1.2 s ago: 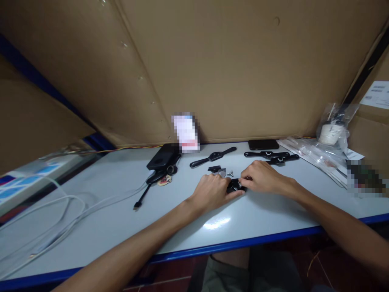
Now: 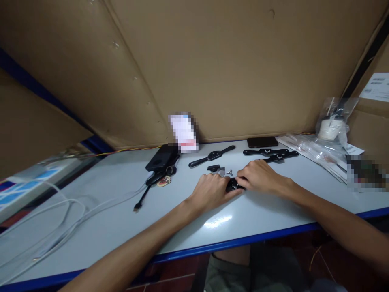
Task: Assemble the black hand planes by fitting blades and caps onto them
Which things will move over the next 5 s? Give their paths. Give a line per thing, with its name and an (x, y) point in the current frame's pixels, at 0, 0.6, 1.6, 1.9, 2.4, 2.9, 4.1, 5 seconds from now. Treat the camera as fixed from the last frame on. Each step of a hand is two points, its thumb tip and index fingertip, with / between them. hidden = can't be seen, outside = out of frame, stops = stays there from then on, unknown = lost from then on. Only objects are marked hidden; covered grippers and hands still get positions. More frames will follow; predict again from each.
black hand plane: (233, 185) (240, 184) (273, 171) stops
black hand plane: (213, 155) (213, 155) (211, 155) (207, 154) (223, 162) (232, 186) stops
gray metal blade: (221, 172) (221, 172) (221, 172) (231, 168) (234, 167) (234, 167) (239, 159) (231, 169)
black plane cap: hidden (241, 182) (275, 170) hidden hidden hidden hidden hidden
left hand: (239, 187)/(224, 188) (240, 187)/(227, 188) (211, 158)/(209, 157) (208, 155)/(207, 154) (221, 169)/(219, 166) (231, 192)/(232, 184) (229, 191)/(224, 186) (231, 190)/(219, 188)
right hand: (240, 179)/(247, 189) (255, 182)/(247, 179) (226, 185)/(217, 178) (236, 169)/(230, 167) (255, 155)/(252, 155) (256, 168)/(250, 168) (239, 166)/(236, 164) (233, 170)/(232, 166)

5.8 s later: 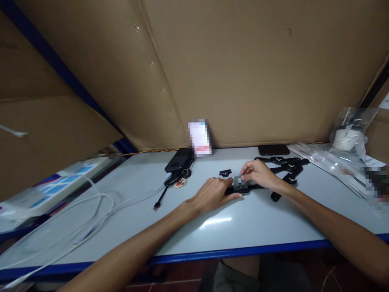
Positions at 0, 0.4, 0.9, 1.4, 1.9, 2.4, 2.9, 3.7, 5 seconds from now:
black plane cap: (225, 173) (225, 173) (225, 173) (224, 173) (245, 171) (244, 180) (239, 187) stops
right hand: (241, 180)/(240, 178) (243, 186)/(242, 184) (243, 185)/(241, 184) (231, 172)/(227, 166) (245, 172)/(243, 169) (244, 178)/(245, 178) (244, 186)/(243, 186) (269, 173)/(258, 172) (258, 177)/(254, 180)

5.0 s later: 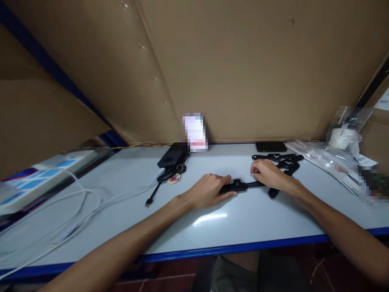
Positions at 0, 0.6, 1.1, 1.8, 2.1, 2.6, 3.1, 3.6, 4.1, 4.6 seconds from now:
small silver screw: hidden (249, 168) (235, 180) (235, 180) (235, 180) hidden hidden hidden (237, 180) (237, 179)
right hand: (255, 174)/(252, 176) (250, 171)/(246, 172) (239, 180)/(237, 183) (238, 179)/(235, 184) (237, 178)/(238, 181) (237, 181)/(237, 186) (238, 180)/(240, 185) (239, 177)/(242, 186) (236, 173)/(241, 182) (239, 182)/(237, 180)

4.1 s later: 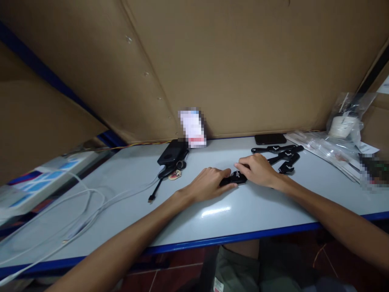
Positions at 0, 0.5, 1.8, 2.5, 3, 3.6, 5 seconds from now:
right hand: (236, 166)/(241, 175) (238, 175)/(237, 173) (236, 171)/(236, 178) (236, 172)/(233, 175) (237, 173)/(234, 176) (248, 179)/(241, 172) (234, 174)/(238, 176)

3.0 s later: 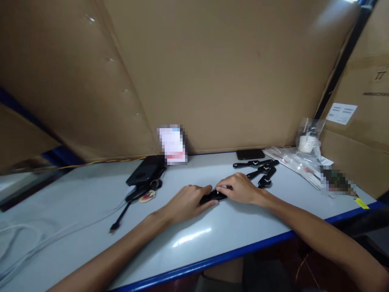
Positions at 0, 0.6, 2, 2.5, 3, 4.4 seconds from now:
black hand plane: (216, 195) (221, 193) (214, 197) (206, 183) (209, 176) (218, 162)
black hand plane: (253, 164) (253, 164) (253, 164) (253, 164) (253, 165) (235, 169)
black plane cap: (216, 193) (221, 191) hidden (206, 181) (209, 174) (218, 161)
small silver screw: (216, 190) (221, 188) hidden (205, 179) (207, 172) (218, 161)
left hand: (216, 199)/(210, 198) (218, 200)/(210, 200) (217, 201)/(209, 201) (204, 188)/(193, 190) (195, 182)/(195, 180) (215, 191)/(220, 175)
right hand: (218, 189)/(215, 193) (229, 194)/(222, 187) (215, 190)/(219, 192) (266, 155)/(265, 157) (258, 165)/(253, 161) (272, 181)/(265, 173)

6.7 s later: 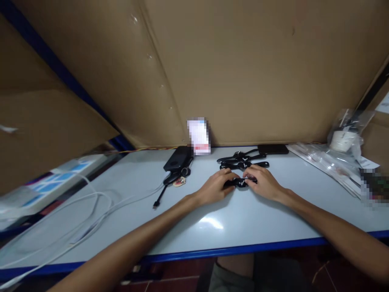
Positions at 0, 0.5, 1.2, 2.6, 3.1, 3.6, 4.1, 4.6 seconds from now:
black plane cap: (240, 184) (239, 183) (239, 181) (238, 181) (238, 181) (241, 182) (244, 182) (248, 193)
right hand: (247, 179)/(242, 178) (252, 180)/(242, 185) (252, 178)/(244, 186) (246, 177)/(240, 177) (245, 181)/(241, 181) (240, 181)/(241, 181) (247, 175)/(247, 179) (257, 189)/(243, 193)

